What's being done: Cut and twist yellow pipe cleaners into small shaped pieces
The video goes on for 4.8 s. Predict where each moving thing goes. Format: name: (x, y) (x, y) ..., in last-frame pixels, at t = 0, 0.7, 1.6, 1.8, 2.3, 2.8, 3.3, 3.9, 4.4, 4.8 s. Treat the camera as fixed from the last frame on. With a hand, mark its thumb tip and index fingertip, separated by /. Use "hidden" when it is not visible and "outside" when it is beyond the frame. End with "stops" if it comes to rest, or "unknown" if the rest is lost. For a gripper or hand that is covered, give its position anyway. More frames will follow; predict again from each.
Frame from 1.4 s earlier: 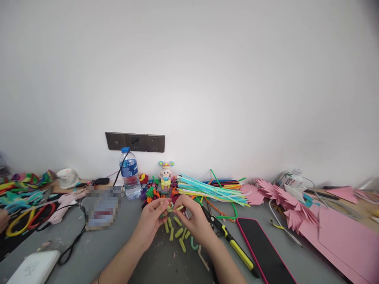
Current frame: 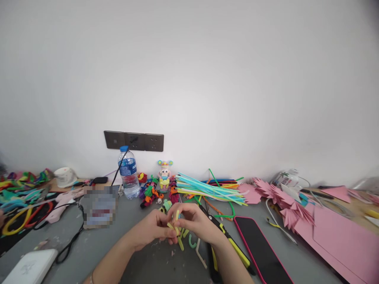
short yellow pipe cleaner piece: (176, 222) (173, 219) (177, 213) (177, 210) (172, 206) (172, 206) (166, 204) (166, 203) (168, 204) (171, 208)
left hand: (180, 232)/(177, 239) (179, 229)/(176, 235) (178, 217)/(177, 229) (177, 214)/(177, 226) (172, 204)/(172, 213) (173, 205)/(172, 215) (168, 202)/(166, 202) (166, 199)/(165, 201) (166, 199)/(165, 202) (173, 208)/(170, 216)
right hand: (174, 223)/(175, 225) (171, 222)/(174, 222) (176, 213)/(182, 209) (175, 212)/(180, 209) (175, 204)/(178, 205) (176, 204)/(181, 208) (172, 210)/(168, 215) (173, 208)/(171, 213) (174, 207)/(172, 211) (173, 209)/(175, 213)

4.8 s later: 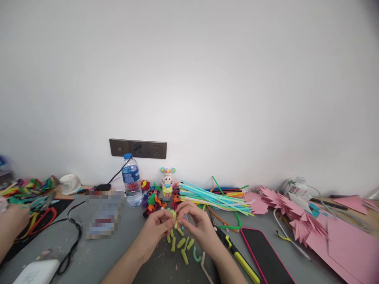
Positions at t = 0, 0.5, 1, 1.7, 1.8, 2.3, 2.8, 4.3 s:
left hand: (177, 218)/(174, 226) (177, 221)/(176, 227) (178, 221)/(176, 228) (179, 220)/(170, 227) (179, 221)/(170, 228) (180, 218)/(177, 235) (177, 218)/(170, 234) (175, 221)/(173, 232)

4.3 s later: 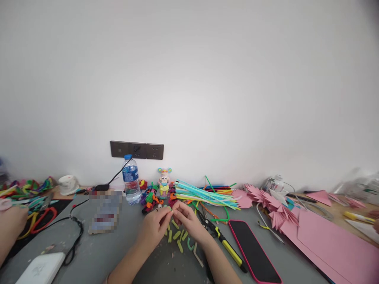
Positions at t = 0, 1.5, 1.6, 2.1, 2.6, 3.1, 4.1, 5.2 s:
short yellow pipe cleaner piece: (172, 210) (176, 226) (175, 226) hidden hidden hidden hidden hidden
bundle of pastel blue, green and yellow pipe cleaners: (207, 196) (206, 193) (206, 191) (206, 194) (206, 196) (206, 197) (206, 204) (205, 203)
left hand: (172, 214)/(170, 224) (175, 224)/(175, 232) (175, 223)/(176, 230) (175, 221)/(177, 228) (176, 221)/(178, 229) (171, 220)/(180, 213) (167, 217)/(176, 216) (168, 219)/(177, 217)
right hand: (174, 209)/(174, 215) (194, 205)/(185, 200) (195, 205)/(187, 198) (192, 208)/(185, 205) (194, 204)/(190, 201) (192, 205)/(188, 202) (198, 206)/(194, 205) (194, 212)/(191, 197)

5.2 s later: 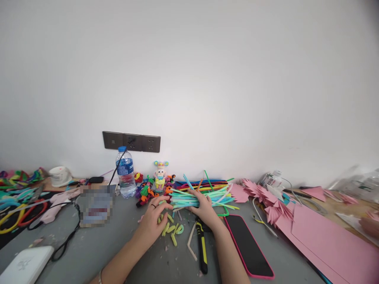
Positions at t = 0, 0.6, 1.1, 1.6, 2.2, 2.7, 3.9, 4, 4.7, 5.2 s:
long yellow pipe cleaner: hidden hidden hidden hidden hidden hidden hidden hidden (164, 173) (158, 168)
left hand: (163, 213)/(172, 210) (164, 214)/(172, 213) (165, 215)/(173, 215) (168, 216)/(176, 214) (173, 221)/(181, 218) (180, 225)/(187, 219) (171, 209)/(175, 211) (170, 207)/(173, 209) (131, 182)/(131, 183) (129, 180)/(129, 183)
right hand: (189, 206)/(187, 191) (189, 201)/(189, 203) (189, 200)/(188, 206) (190, 200)/(189, 207) (192, 197)/(190, 206) (188, 200)/(188, 207) (187, 210)/(185, 205) (189, 208)/(187, 205) (200, 195)/(200, 186) (190, 193)/(190, 189)

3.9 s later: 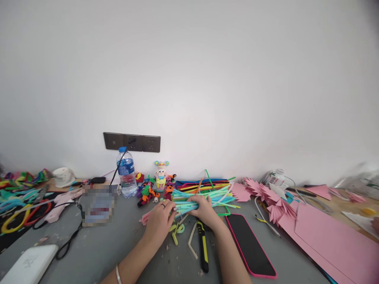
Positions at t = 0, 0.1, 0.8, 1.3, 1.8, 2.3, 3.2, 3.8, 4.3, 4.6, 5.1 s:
bundle of pastel blue, green and yellow pipe cleaners: (202, 198) (202, 198) (204, 194) (204, 195) (198, 190) stops
long yellow pipe cleaner: hidden hidden (164, 173) (158, 167) (191, 198) (201, 195) (201, 192) (204, 187) (196, 191) (199, 190) (201, 192)
left hand: (172, 209)/(176, 210) (171, 206)/(174, 209) (131, 182)/(131, 183) (130, 180)/(129, 183) (168, 210)/(166, 216) (155, 194)/(155, 199) (166, 207)/(169, 209) (171, 231)/(167, 228) (163, 225)/(167, 226) (163, 218)/(169, 213) (166, 210)/(166, 207)
right hand: (188, 209)/(186, 205) (190, 207)/(188, 204) (201, 194)/(201, 186) (191, 192)/(190, 188) (189, 201)/(177, 186) (214, 184)/(203, 186) (176, 202)/(176, 205) (186, 192)/(185, 195) (177, 199)/(181, 202) (174, 202)/(179, 203) (171, 202)/(176, 204)

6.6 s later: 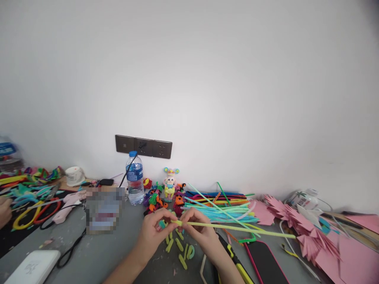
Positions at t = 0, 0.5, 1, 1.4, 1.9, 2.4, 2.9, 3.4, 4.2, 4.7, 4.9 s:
long yellow pipe cleaner: (231, 227) (218, 213) (224, 219) (211, 215) (197, 210) (201, 206) (235, 225) (215, 208) (250, 232) (232, 226) (226, 230)
small folded yellow pipe cleaner piece: (176, 222) (178, 224) (177, 222) (182, 228) (182, 234) (178, 226) (175, 221) (174, 223) hidden hidden hidden
left hand: (177, 223)/(176, 224) (176, 223)/(175, 224) (176, 222)/(173, 223) (180, 226)/(177, 229) (182, 231)/(179, 232) (179, 227)/(176, 217) (179, 222)/(174, 228) (181, 230)/(176, 237) (182, 231)/(179, 235) (177, 223)/(176, 229) (175, 217)/(173, 220)
right hand: (183, 222)/(184, 226) (186, 220)/(184, 226) (185, 220)/(186, 226) (188, 225)/(186, 229) (188, 230)/(185, 234) (187, 224)/(187, 229) (180, 226)/(180, 228) (185, 224)/(184, 225) (184, 224)/(192, 228) (183, 222)/(189, 225) (178, 225)/(184, 228)

